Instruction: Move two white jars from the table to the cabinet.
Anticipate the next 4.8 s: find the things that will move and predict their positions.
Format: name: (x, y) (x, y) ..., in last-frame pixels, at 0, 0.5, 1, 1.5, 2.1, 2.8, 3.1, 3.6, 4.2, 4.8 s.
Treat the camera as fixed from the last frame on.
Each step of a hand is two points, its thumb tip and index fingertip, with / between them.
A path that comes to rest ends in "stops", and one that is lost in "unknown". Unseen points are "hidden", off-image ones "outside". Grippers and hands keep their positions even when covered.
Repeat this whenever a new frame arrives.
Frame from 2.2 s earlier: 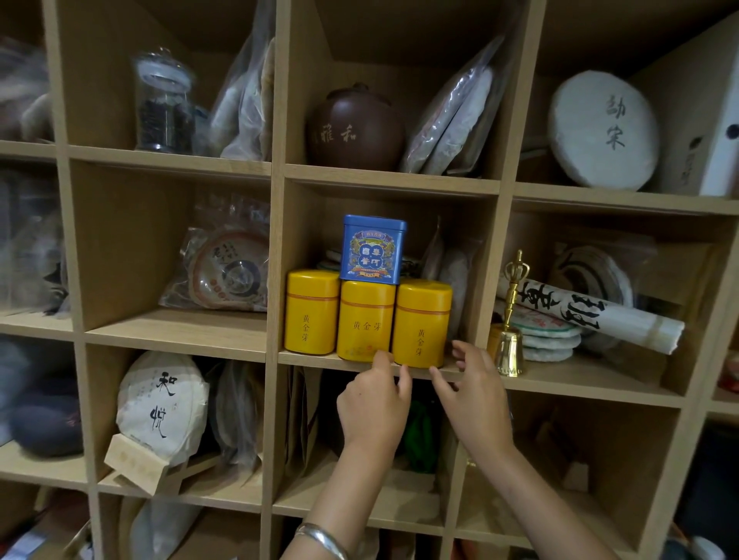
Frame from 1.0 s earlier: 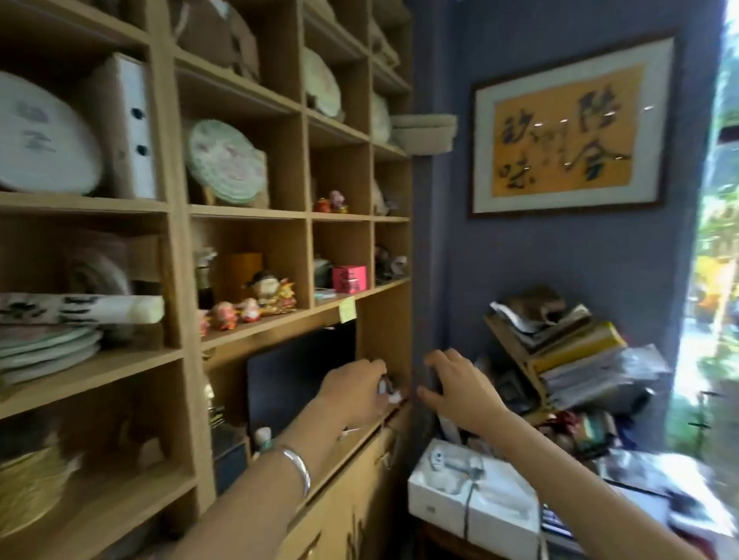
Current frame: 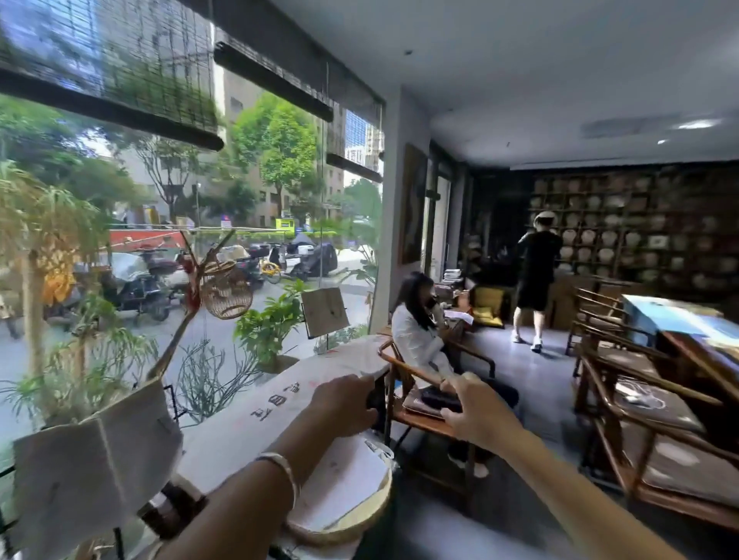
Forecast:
left hand: (380, 408)/(375, 382) (505, 389)/(500, 377) (591, 359)/(594, 358) (653, 341)/(657, 340) (725, 369)/(732, 369) outside outside outside outside outside
right hand: (439, 406)/(442, 388) (567, 403)/(561, 400) (642, 375)/(642, 372) (696, 361)/(698, 361) outside outside outside outside outside outside

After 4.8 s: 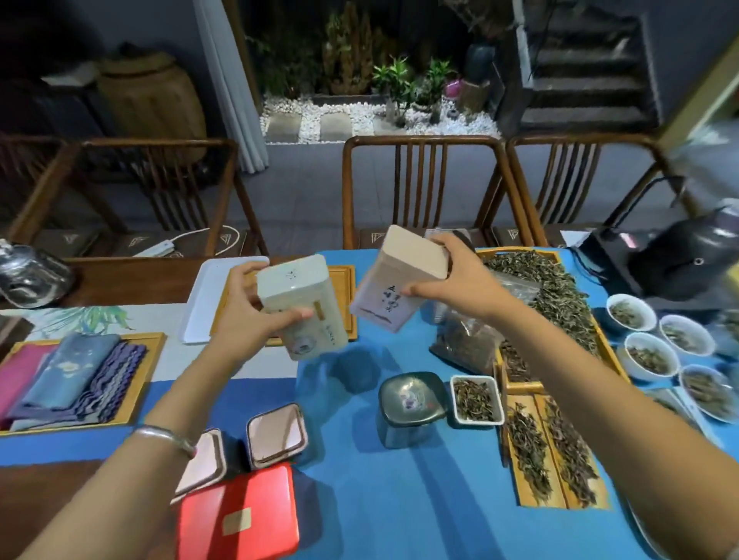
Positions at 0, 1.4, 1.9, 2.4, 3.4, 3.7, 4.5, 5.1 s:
pale greenish-white tea tin: (303, 307) hidden hidden hidden hidden hidden hidden outside

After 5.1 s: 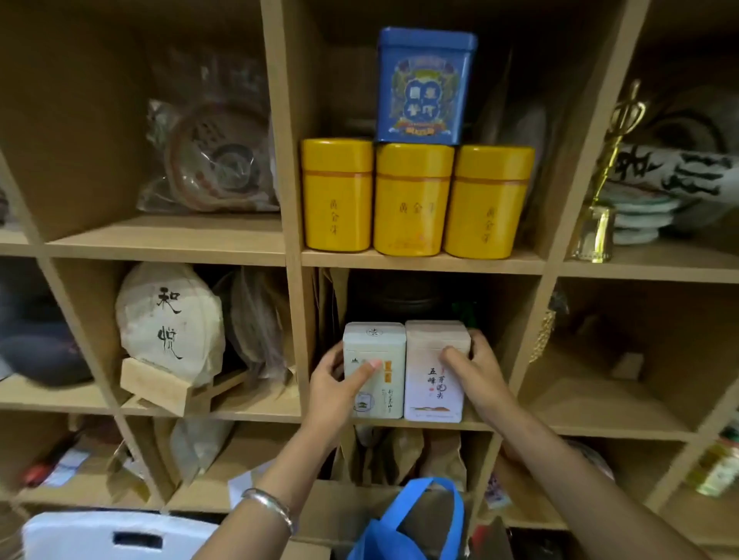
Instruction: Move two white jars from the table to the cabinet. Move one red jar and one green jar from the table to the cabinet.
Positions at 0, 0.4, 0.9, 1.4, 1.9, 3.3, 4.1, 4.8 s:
left hand: (378, 363)/(356, 343) (374, 376)/(350, 341) (352, 409)/(343, 378) (352, 409)/(344, 376) (351, 411)/(345, 378) (456, 456)/(455, 416) unknown
right hand: (441, 354)/(447, 335) (435, 363)/(443, 336) (431, 417)/(450, 379) (429, 417)/(451, 378) (434, 419)/(450, 377) (552, 484)/(560, 432) unknown

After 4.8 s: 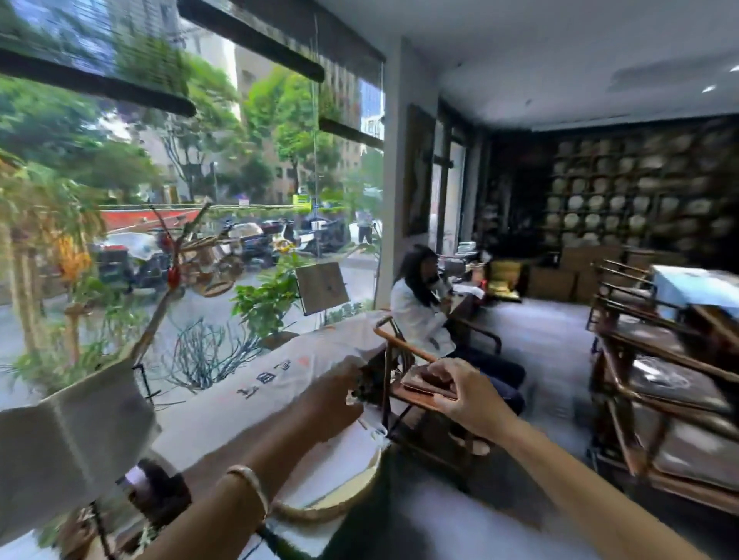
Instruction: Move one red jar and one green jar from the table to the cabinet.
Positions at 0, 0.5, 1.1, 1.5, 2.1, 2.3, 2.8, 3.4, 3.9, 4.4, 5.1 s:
left hand: (360, 402)/(361, 375) (431, 365)/(433, 353) (567, 318)/(572, 310) (670, 333)/(678, 328) outside outside outside outside outside outside outside
right hand: (434, 394)/(430, 373) (506, 371)/(498, 354) (636, 342)/(637, 327) (735, 363)/outside outside outside outside outside outside outside outside

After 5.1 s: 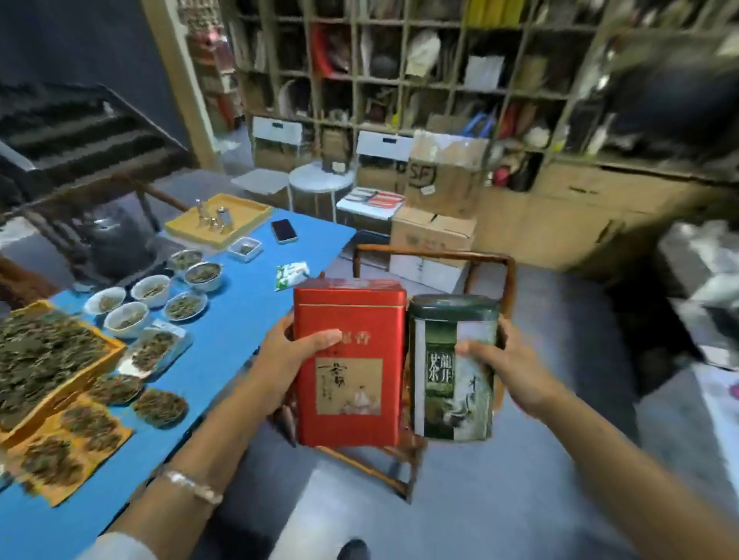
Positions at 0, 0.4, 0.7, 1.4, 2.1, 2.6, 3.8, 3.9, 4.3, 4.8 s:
red tea tin: (349, 364) (523, 303) (551, 245) (625, 172) (553, 91) (499, 84) (419, 25) (419, 13) outside outside
dark green tea tin: (453, 368) (637, 325) (644, 245) (689, 169) (605, 76) (539, 71) (446, 20) (444, 9) outside (450, 2)
left hand: (337, 338)/(332, 318) (535, 268)/(520, 259) (567, 207)/(547, 207) (654, 135)/(621, 138) (572, 60)/(548, 63) (513, 54)/(493, 61) (419, 6)/(412, 7) outside outside outside
right hand: (457, 350)/(457, 314) (650, 299)/(653, 277) (659, 222)/(662, 206) (710, 145)/(696, 141) (619, 59)/(609, 53) (548, 53)/(540, 51) (447, 6)/(455, 2) outside outside outside

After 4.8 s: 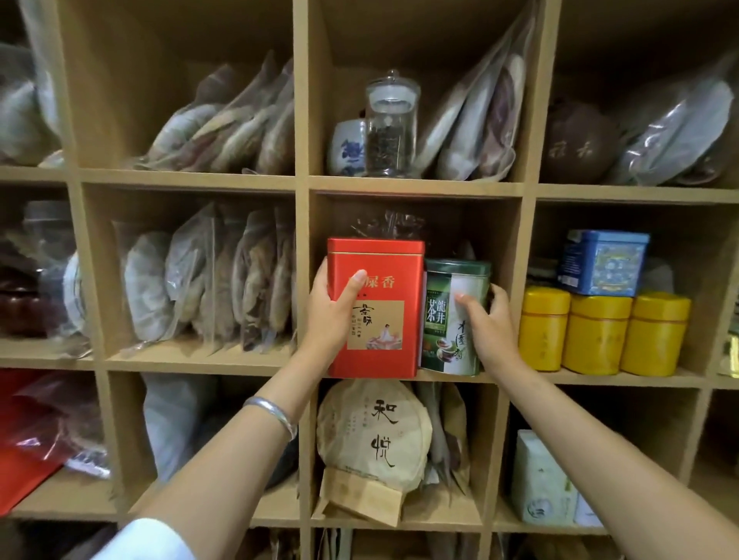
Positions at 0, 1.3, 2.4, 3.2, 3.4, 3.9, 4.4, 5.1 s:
left hand: (366, 271)/(358, 262) (370, 343)/(330, 282) (392, 278)/(388, 234) stops
right hand: (457, 292)/(475, 280) (454, 337)/(464, 317) (435, 338)/(458, 307) stops

